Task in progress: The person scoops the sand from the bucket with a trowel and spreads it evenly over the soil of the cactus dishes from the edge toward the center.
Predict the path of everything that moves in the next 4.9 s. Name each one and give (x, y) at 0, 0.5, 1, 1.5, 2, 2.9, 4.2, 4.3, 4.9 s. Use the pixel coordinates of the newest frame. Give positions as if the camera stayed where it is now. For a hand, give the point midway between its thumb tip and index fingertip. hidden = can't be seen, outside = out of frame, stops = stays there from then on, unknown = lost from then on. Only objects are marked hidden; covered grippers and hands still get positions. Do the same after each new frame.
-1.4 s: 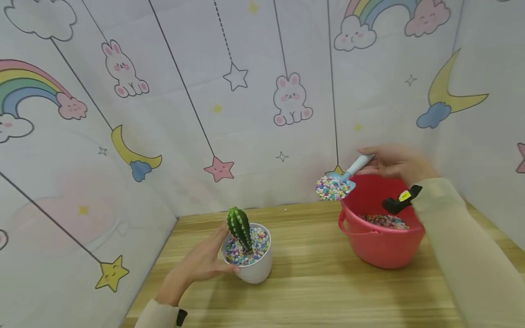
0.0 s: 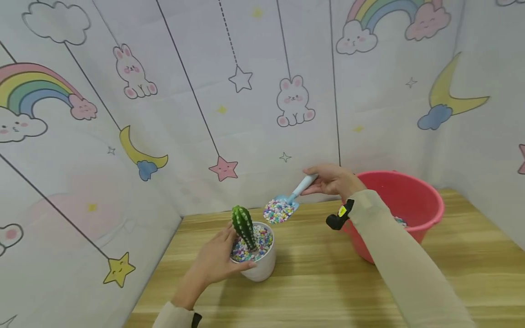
light blue trowel: (290, 200) (280, 208) (277, 212) (278, 212) (281, 212) (284, 210) (285, 207) stops
right hand: (298, 174) (291, 181) (286, 185) (285, 184) (288, 183) (292, 182) (292, 177) stops

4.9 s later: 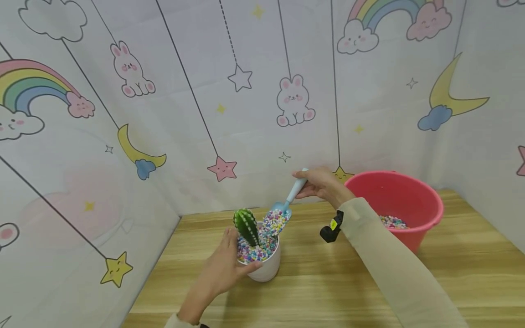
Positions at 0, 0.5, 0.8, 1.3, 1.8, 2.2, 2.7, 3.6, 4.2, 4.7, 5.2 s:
light blue trowel: (285, 206) (287, 208) (287, 209) (286, 210) (285, 213) (284, 212) (290, 208) (276, 200) (284, 184) (325, 167) (376, 167)
right hand: (291, 176) (293, 178) (291, 180) (288, 181) (288, 183) (286, 182) (293, 179) (274, 172) (287, 152) (333, 130) (377, 128)

